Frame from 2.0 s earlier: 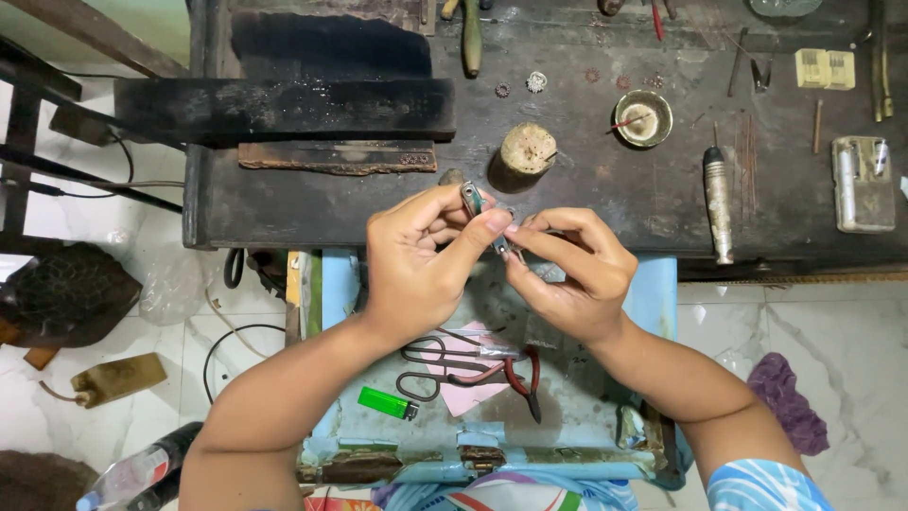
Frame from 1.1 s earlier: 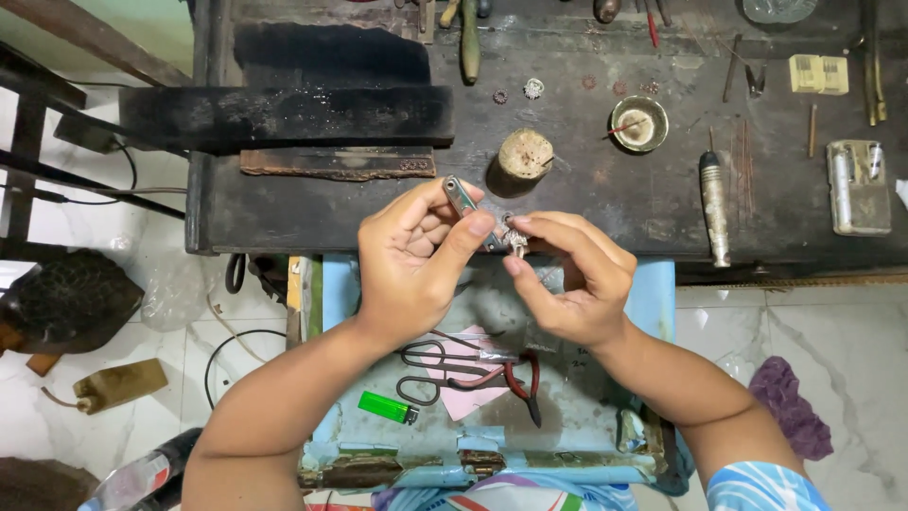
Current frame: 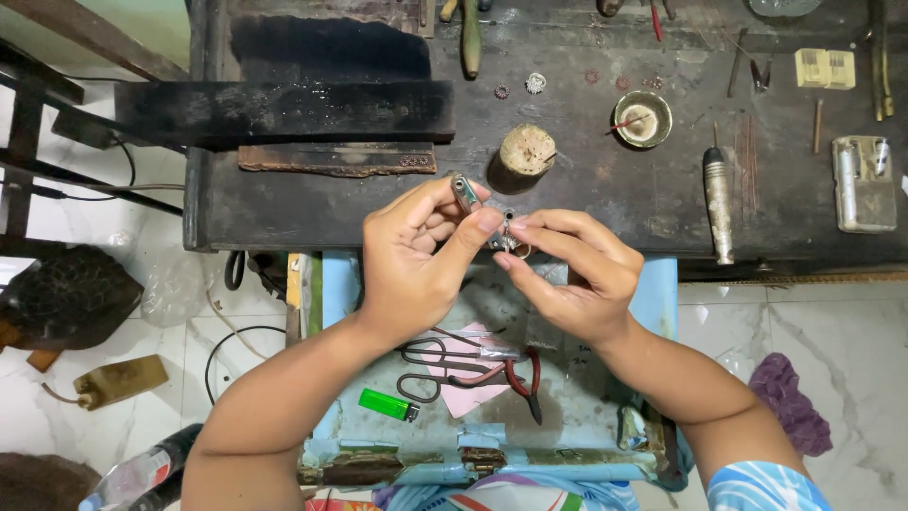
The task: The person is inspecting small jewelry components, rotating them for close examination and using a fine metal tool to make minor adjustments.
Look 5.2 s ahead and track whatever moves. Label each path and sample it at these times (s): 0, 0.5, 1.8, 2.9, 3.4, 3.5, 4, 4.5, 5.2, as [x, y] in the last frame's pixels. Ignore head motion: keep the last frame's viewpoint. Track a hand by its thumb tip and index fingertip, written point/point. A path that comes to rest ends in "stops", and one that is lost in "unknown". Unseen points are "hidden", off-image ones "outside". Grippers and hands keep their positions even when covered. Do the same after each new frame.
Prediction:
right hand: [503, 251]/[517, 231] [496, 252]/[500, 233] [507, 250]/[525, 239] [502, 251]/[507, 242] [505, 252]/[512, 238] [508, 252]/[512, 236] [502, 265]/[520, 237] [501, 267]/[518, 242] [493, 268]/[499, 238]

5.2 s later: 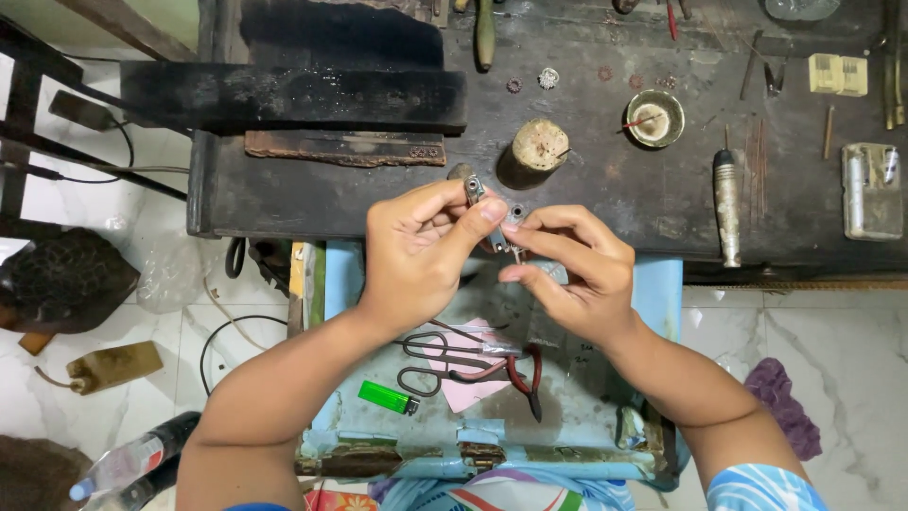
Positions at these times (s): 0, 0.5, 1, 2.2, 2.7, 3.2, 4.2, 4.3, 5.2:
left hand: [497, 204]/[497, 198] [504, 213]/[501, 193] [506, 217]/[504, 196] [513, 225]/[504, 195] [512, 220]/[504, 197] [496, 210]/[498, 206] [505, 211]/[499, 194] [507, 213]/[498, 192] [504, 219]/[497, 200]
right hand: [501, 264]/[508, 233] [504, 270]/[523, 234] [510, 266]/[530, 236] [512, 263]/[533, 241] [509, 265]/[527, 241] [500, 265]/[508, 239] stops

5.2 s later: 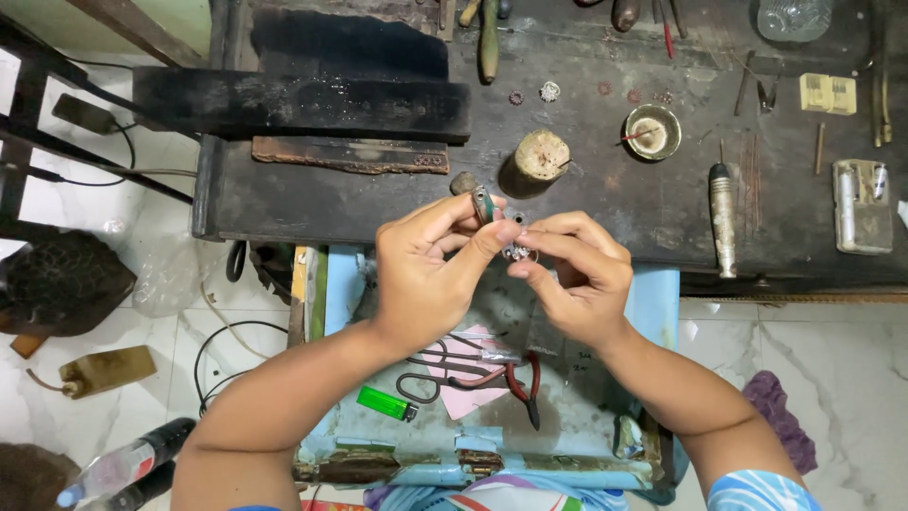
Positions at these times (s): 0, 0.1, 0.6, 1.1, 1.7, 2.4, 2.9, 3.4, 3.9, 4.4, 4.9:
ornate silver ring: [521, 254] [520, 251] [519, 257] [537, 259] [541, 249] [538, 250] [526, 254] [525, 247] [524, 254] [524, 249] [522, 257]
left hand: [511, 220]/[504, 201] [512, 220]/[504, 199] [507, 215]/[506, 206] [522, 246]/[513, 207] [522, 243]/[511, 205] [522, 231]/[515, 205] [508, 223]/[508, 214] [513, 221]/[506, 201] stops
right hand: [512, 261]/[518, 240] [513, 260]/[519, 237] [508, 265]/[515, 242] [529, 271]/[539, 240] [536, 263]/[552, 239] [530, 259]/[543, 239] [517, 257]/[521, 241] [520, 251]/[523, 236] [518, 252]/[519, 240] [522, 254]/[523, 237] [517, 257]/[518, 243]

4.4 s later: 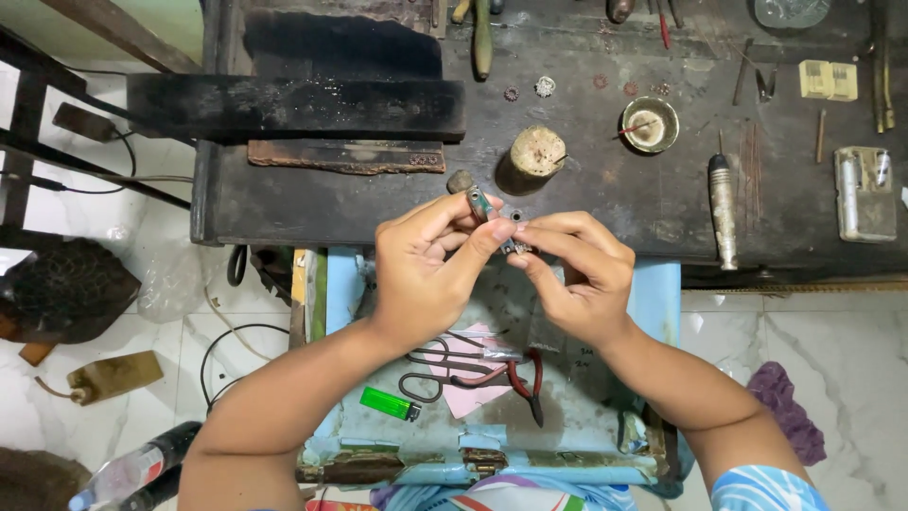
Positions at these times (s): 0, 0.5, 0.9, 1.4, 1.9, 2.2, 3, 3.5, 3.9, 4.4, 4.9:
ornate silver ring: [519, 247] [517, 255] [517, 253] [519, 262] [531, 253] [529, 253] [528, 251] [520, 262] [518, 263] [519, 263] [536, 260]
left hand: [510, 218]/[503, 201] [505, 214]/[506, 209] [502, 215]/[503, 211] [505, 224]/[506, 220] [509, 235]/[505, 210] [511, 233]/[505, 206] [513, 231]/[509, 207] [499, 223]/[505, 218] [502, 220]/[506, 221] [502, 221]/[505, 223] [503, 231]/[506, 214]
right hand: [517, 252]/[518, 235] [512, 255]/[513, 241] [514, 254]/[514, 240] [512, 261]/[514, 247] [527, 262]/[533, 239] [525, 261]/[538, 239] [522, 258]/[534, 240] [514, 263]/[518, 246] [514, 261]/[515, 248] [515, 262]/[516, 250] [530, 268]/[540, 242]

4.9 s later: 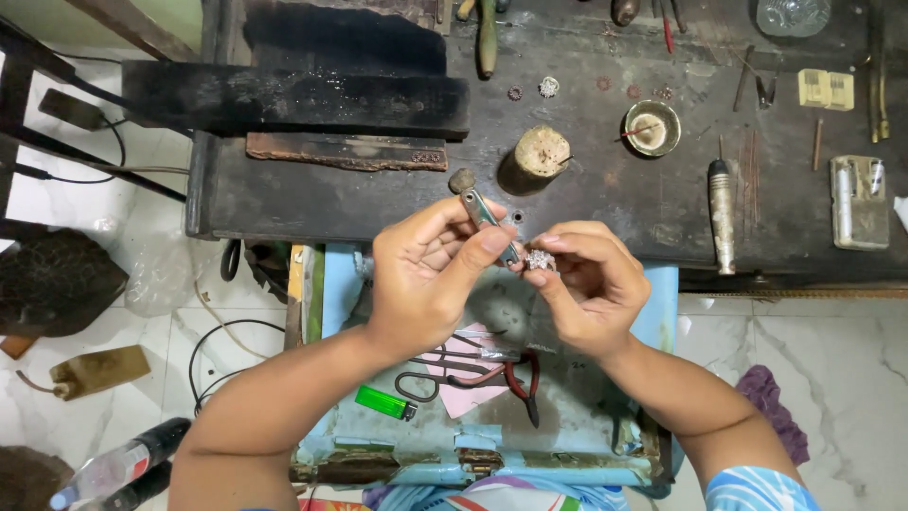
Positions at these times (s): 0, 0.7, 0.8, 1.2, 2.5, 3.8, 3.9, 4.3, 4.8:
ornate silver ring: [539, 260] [535, 255] [534, 257] [532, 256] [529, 268] [526, 256] [524, 255] [521, 261] [521, 262]
left hand: [509, 230]/[512, 213] [517, 236]/[516, 209] [517, 235]/[515, 210] [514, 231]/[515, 214] [505, 230]/[511, 234] [517, 233]/[513, 209] [515, 232]/[512, 211] [505, 224]/[509, 219] [505, 219]/[508, 219]
right hand: [533, 268]/[543, 243] [525, 264]/[547, 245] [525, 265]/[546, 247] [524, 267]/[545, 249] [519, 267]/[524, 256] [520, 264]/[537, 248] [518, 264]/[535, 248] [515, 265]/[519, 250] [515, 263]/[515, 248]

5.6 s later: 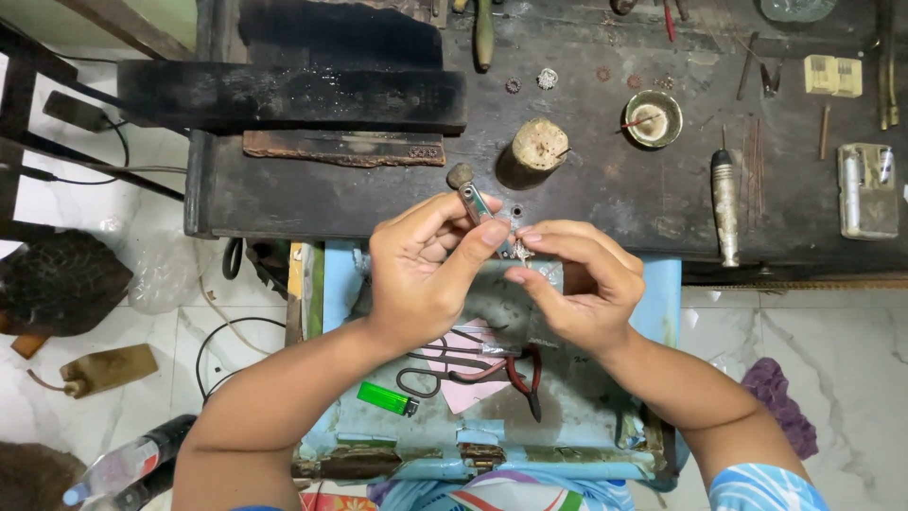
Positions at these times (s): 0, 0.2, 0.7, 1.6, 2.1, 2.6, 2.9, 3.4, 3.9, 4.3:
left hand: [506, 224]/[506, 204] [507, 224]/[505, 204] [502, 222]/[505, 214] [495, 213]/[503, 220] [496, 219]/[498, 203] [510, 231]/[509, 205] [510, 228]/[508, 205] [503, 222]/[507, 211] [496, 217]/[504, 220] [496, 220]/[506, 228]
right hand: [511, 268]/[529, 242] [509, 268]/[527, 243] [505, 270]/[517, 243] [507, 273]/[513, 247] [509, 276]/[523, 239] [518, 265]/[529, 242] [518, 265]/[528, 241] [512, 267]/[520, 244] [506, 269]/[509, 250] [512, 266]/[515, 255]

